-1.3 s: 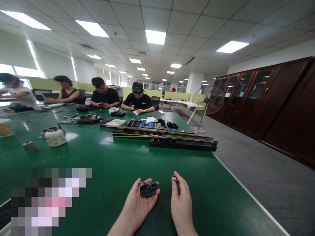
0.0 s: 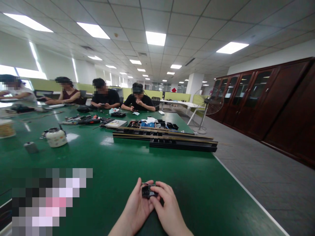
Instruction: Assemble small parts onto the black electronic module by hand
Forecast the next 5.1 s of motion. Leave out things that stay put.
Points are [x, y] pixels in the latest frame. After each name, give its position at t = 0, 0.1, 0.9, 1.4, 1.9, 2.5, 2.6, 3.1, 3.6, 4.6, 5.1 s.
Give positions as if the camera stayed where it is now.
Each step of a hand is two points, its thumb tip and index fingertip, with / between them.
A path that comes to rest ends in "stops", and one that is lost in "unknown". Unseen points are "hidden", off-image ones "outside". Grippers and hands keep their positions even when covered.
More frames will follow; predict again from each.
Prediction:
black electronic module: [149, 191] [149, 191] [149, 191] [147, 198] [147, 197] [147, 202] stops
small black and silver part: [152, 191] [152, 191] [153, 191] [152, 196] [152, 195] [152, 201] [152, 201] [156, 199] [169, 189] [151, 201] [150, 202]
left hand: [144, 179]/[151, 182] [144, 179]/[151, 181] [147, 183]/[144, 179] [145, 206]/[146, 189] [145, 202]/[147, 191] [144, 209]/[146, 195] [144, 209]/[146, 194] [145, 208]/[146, 194] [142, 207]/[145, 191] stops
right hand: [154, 197]/[150, 189] [154, 198]/[150, 188] [156, 199]/[156, 183] [154, 206]/[151, 188] [152, 201]/[151, 188] [150, 211]/[149, 199] [150, 211]/[149, 199] [156, 202]/[154, 193] [169, 193]/[169, 184] [153, 208]/[150, 199] [150, 211]/[146, 201]

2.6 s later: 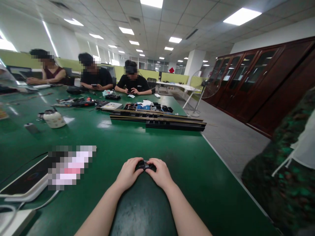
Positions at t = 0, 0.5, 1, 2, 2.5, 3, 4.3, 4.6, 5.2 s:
small black and silver part: [148, 165] [151, 163] [162, 157] [147, 164] [147, 165] [147, 163] stops
right hand: [147, 170]/[146, 163] [152, 165]/[150, 160] [161, 159]/[162, 154] [149, 168]/[147, 163] [147, 170]/[144, 165] [150, 168]/[148, 159] [151, 167]/[148, 162] stops

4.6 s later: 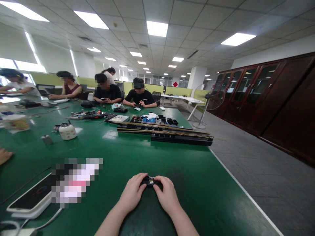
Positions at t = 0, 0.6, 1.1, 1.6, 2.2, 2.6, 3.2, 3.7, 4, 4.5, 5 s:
small black and silver part: [153, 181] [152, 180] [152, 181] [152, 182] [168, 173] [174, 170] [154, 179] [153, 183] stops
right hand: [157, 185]/[153, 180] [157, 185]/[153, 181] [156, 185]/[153, 178] [154, 188]/[151, 182] [168, 175]/[168, 170] [174, 172]/[175, 165] [156, 182]/[154, 177] [154, 188]/[150, 182] [156, 189]/[153, 177] stops

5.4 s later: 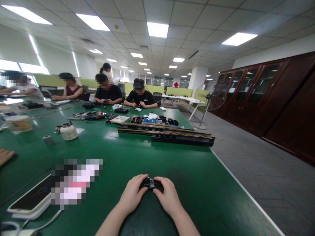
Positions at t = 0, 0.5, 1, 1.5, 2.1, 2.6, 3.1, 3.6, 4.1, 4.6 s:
small black and silver part: [153, 184] [153, 183] [154, 184] [158, 181] [169, 173] [167, 176] [153, 185] stops
right hand: [157, 190]/[154, 179] [157, 189]/[154, 179] [155, 190]/[153, 182] [158, 184]/[156, 180] [170, 176]/[170, 170] [167, 178]/[166, 173] [153, 190]/[151, 183] [156, 190]/[154, 178] stops

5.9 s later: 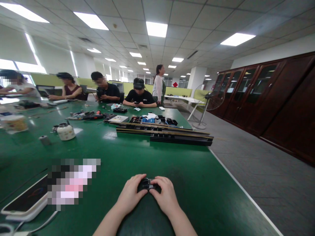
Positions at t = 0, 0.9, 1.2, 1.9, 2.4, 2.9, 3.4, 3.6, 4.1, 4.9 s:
small black and silver part: [152, 185] [159, 177] [164, 174] [169, 172] [151, 183] stops
right hand: [152, 190]/[150, 184] [160, 180]/[159, 174] [165, 177]/[164, 171] [169, 174]/[168, 168] [151, 186]/[150, 180] [151, 189]/[149, 184] [152, 191]/[149, 184] [154, 190]/[150, 181] stops

